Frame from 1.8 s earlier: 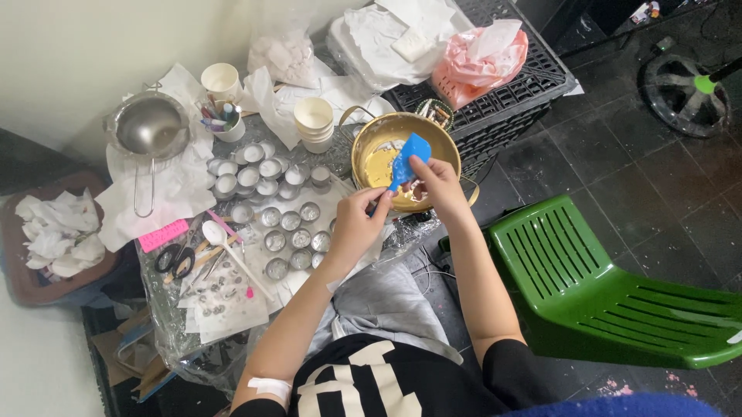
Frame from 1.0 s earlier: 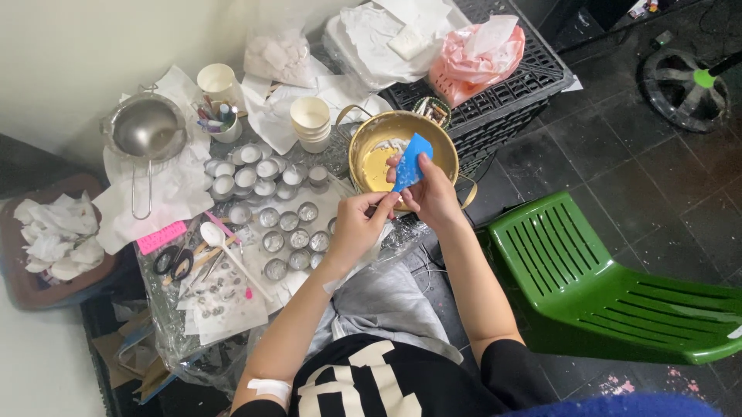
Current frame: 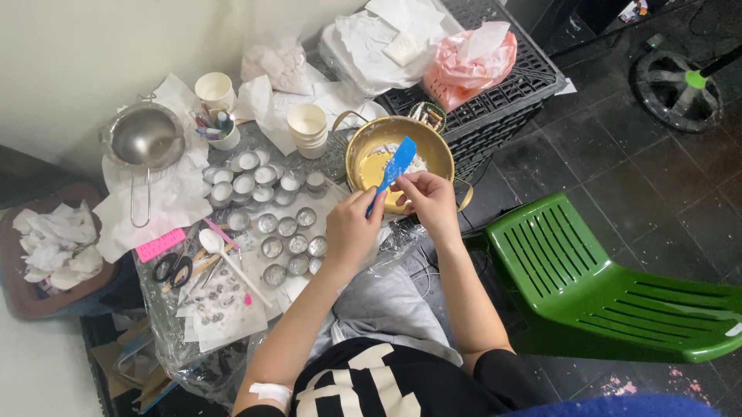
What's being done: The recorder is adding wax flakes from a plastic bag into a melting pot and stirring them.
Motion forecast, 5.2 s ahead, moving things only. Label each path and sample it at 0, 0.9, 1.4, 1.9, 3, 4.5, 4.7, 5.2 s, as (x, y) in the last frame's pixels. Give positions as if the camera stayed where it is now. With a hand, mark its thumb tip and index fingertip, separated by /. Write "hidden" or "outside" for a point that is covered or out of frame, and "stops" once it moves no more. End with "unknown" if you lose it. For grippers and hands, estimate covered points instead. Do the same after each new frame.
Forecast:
blue silicone spatula: (381, 189) (383, 188) (384, 188) (384, 187) (385, 192) (389, 194) (391, 197) (392, 199)
left hand: (384, 194)/(379, 191) (386, 193)/(380, 190) (387, 195)/(382, 191) (386, 192)/(380, 191) (387, 203)/(389, 192) (388, 202)/(396, 193) (392, 203)/(401, 195) (396, 206)/(401, 200)
right hand: (401, 178)/(398, 180) (399, 180)/(396, 177) (399, 181)/(404, 172) (401, 178)/(406, 177) (414, 179)/(416, 172) (402, 177)/(406, 159) (404, 177)/(407, 162) (405, 179)/(407, 166)

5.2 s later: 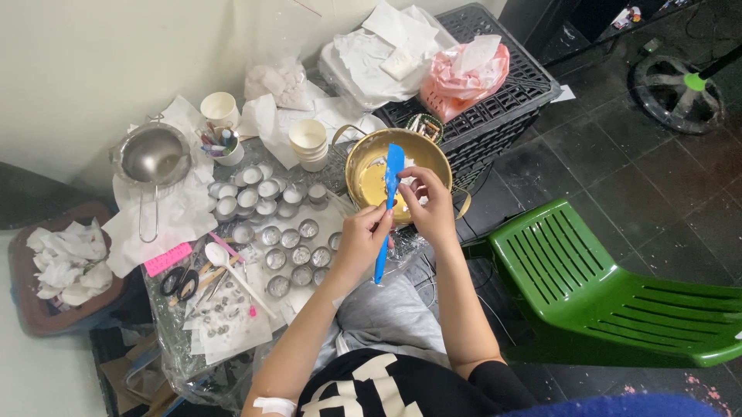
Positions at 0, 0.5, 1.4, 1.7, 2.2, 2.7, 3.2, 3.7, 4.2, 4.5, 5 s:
blue silicone spatula: (388, 207) (388, 206) (390, 207) (388, 208) (378, 203) (386, 210) (385, 213) (370, 206) (371, 202) (376, 199) (379, 203)
left hand: (392, 214)/(397, 208) (392, 215)/(396, 204) (390, 219)/(386, 203) (388, 219)/(385, 204) (379, 215)/(374, 201) (385, 221)/(384, 206) (387, 223)/(384, 210) (375, 215)/(368, 200) (375, 214)/(371, 203) (372, 212)/(379, 206) (377, 212)/(377, 201)
right hand: (400, 187)/(402, 175) (401, 191)/(405, 184) (404, 186)/(417, 152) (405, 186)/(406, 164) (420, 184)/(416, 176) (397, 187)/(400, 170) (408, 169)/(405, 162) (412, 182)/(412, 182) (419, 176)/(414, 163) (426, 178)/(427, 162) (432, 172)/(437, 157)

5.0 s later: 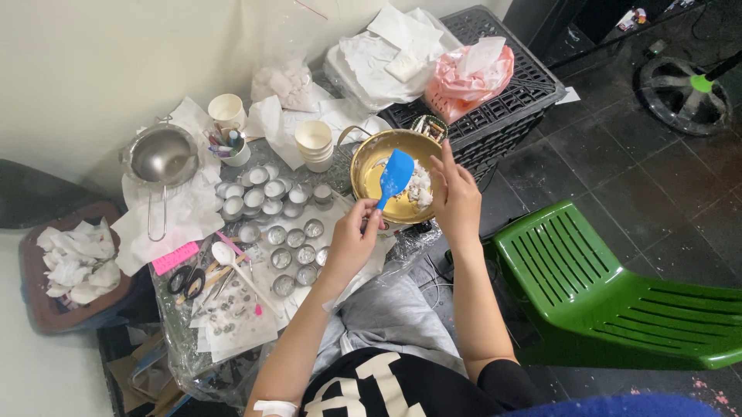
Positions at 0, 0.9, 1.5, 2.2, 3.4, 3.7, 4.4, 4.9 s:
blue silicone spatula: (381, 204) (238, 323) (250, 304) (272, 298) (301, 291) (301, 292) (295, 291) (249, 296)
left hand: (379, 213)/(379, 202) (242, 330)/(235, 314) (251, 311)/(231, 293) (272, 305)/(259, 288) (304, 305)/(288, 285) (304, 305)/(289, 283) (300, 305)/(285, 285) (253, 303)/(233, 287)
right hand: (434, 173)/(438, 158) (436, 181)/(426, 173) (429, 168)/(430, 161) (387, 207)/(405, 170) (426, 176)/(420, 167) (422, 182)/(424, 171) (430, 188)/(431, 179) (419, 207)/(420, 185)

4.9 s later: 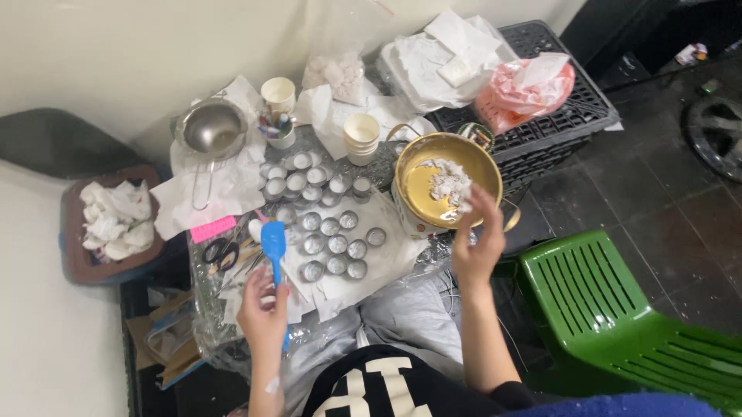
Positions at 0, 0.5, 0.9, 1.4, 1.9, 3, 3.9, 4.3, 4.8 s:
blue silicone spatula: (278, 279) (281, 270) (282, 265) (286, 269) (269, 275) (279, 257) stops
thin metal stirrer with pink tip: hidden hidden hidden hidden (280, 277) (410, 206) (504, 150) (466, 124) (459, 119)
gold two-handled melting pot: (449, 181) (449, 181) (449, 181) (449, 181) (449, 181) (449, 181) (443, 172) (451, 165) (453, 163)
left hand: (284, 286)/(266, 268) (284, 277)/(263, 262) (287, 283)/(275, 271) (302, 299)/(287, 281) (272, 299)/(262, 286) (376, 215)/(364, 197) (390, 141)/(390, 132) (395, 157)/(394, 141) (408, 164)/(401, 148)
right hand: (464, 214)/(471, 193) (292, 280)/(285, 270) (297, 269)/(291, 259) (298, 269)/(291, 262) (299, 267)/(296, 263) (400, 220)/(395, 218) (488, 158)/(493, 156) (469, 144)/(468, 141) (461, 134)/(461, 131)

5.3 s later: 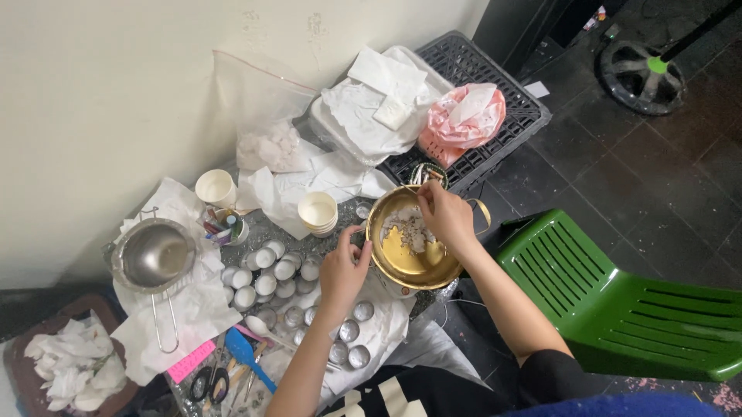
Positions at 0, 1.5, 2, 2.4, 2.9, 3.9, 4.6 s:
thin metal stirrer with pink tip: (417, 202) (400, 200) (398, 200) (394, 201) (392, 203) (390, 204) (391, 217)
right hand: (420, 200)/(423, 194) (403, 200)/(408, 200) (401, 202)/(405, 203) (398, 204)/(403, 206) (398, 207)/(401, 208) (394, 206)/(397, 205) (394, 216)/(395, 214)

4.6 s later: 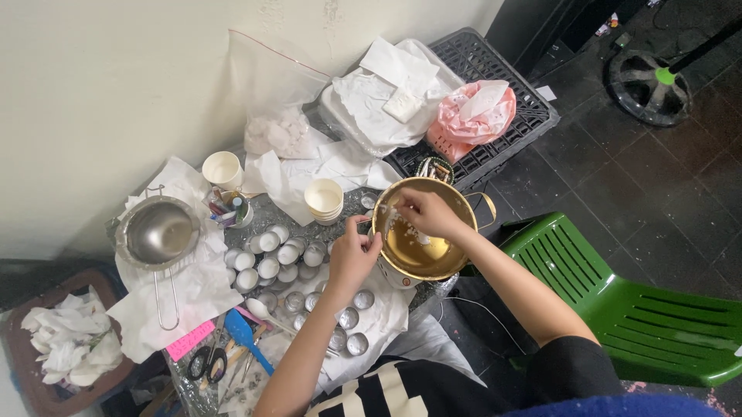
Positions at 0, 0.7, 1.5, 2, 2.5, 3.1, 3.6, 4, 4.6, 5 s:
thin metal stirrer with pink tip: (397, 208) (439, 210) (452, 195) (476, 200) (474, 199) (474, 201) (490, 197) (443, 191) (432, 185) (426, 181)
left hand: (380, 236)/(365, 220) (380, 239)/(365, 221) (379, 207)/(380, 198) (389, 191)/(390, 189) (392, 190)/(392, 184) (402, 190)/(401, 188) (392, 222)/(392, 207) (397, 242)/(371, 209) (377, 233)/(367, 219) (380, 230)/(371, 214)
right hand: (400, 208)/(401, 205) (431, 212)/(455, 216) (447, 201)/(447, 194) (476, 203)/(478, 197) (476, 204)/(477, 198) (478, 205)/(479, 199) (494, 204)/(495, 194) (442, 199)/(447, 194) (410, 175)/(412, 171) (402, 173)/(404, 171)

